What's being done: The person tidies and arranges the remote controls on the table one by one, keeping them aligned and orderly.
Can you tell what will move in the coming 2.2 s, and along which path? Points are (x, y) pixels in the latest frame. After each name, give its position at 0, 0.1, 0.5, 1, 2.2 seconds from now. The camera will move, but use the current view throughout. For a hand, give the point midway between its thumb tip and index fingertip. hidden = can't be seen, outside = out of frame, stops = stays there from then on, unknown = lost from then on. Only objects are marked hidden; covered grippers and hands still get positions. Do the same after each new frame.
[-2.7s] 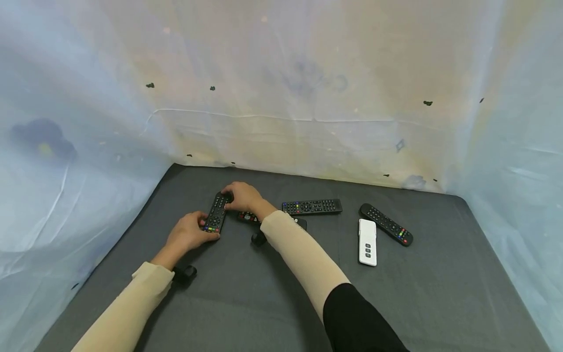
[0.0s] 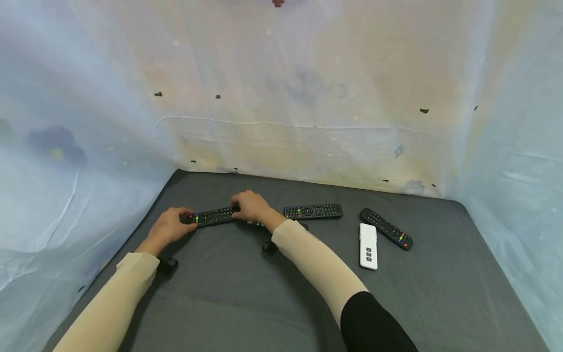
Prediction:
left hand: (190, 219) (191, 217) (192, 211) (198, 206) (219, 200)
right hand: (226, 211) (226, 213) (225, 219) (225, 226) (216, 237)

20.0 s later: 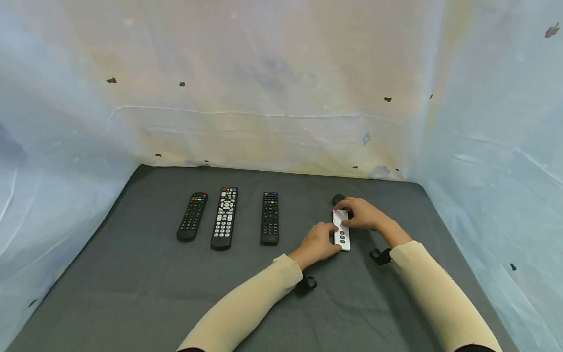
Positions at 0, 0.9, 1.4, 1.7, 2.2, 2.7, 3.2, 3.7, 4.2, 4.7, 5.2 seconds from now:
white remote control: (341, 230) (341, 230) (338, 229) (336, 228) (333, 227) (332, 226) (332, 226) (326, 225) (320, 222) (316, 220) (315, 219)
left hand: (337, 241) (336, 239) (329, 236) (323, 233) (323, 236) (312, 226) (311, 218) (310, 216) (305, 210) (304, 211) (305, 206)
right hand: (334, 217) (334, 218) (336, 219) (338, 220) (339, 222) (341, 227) (340, 232) (334, 233) (326, 232) (317, 232) (322, 229)

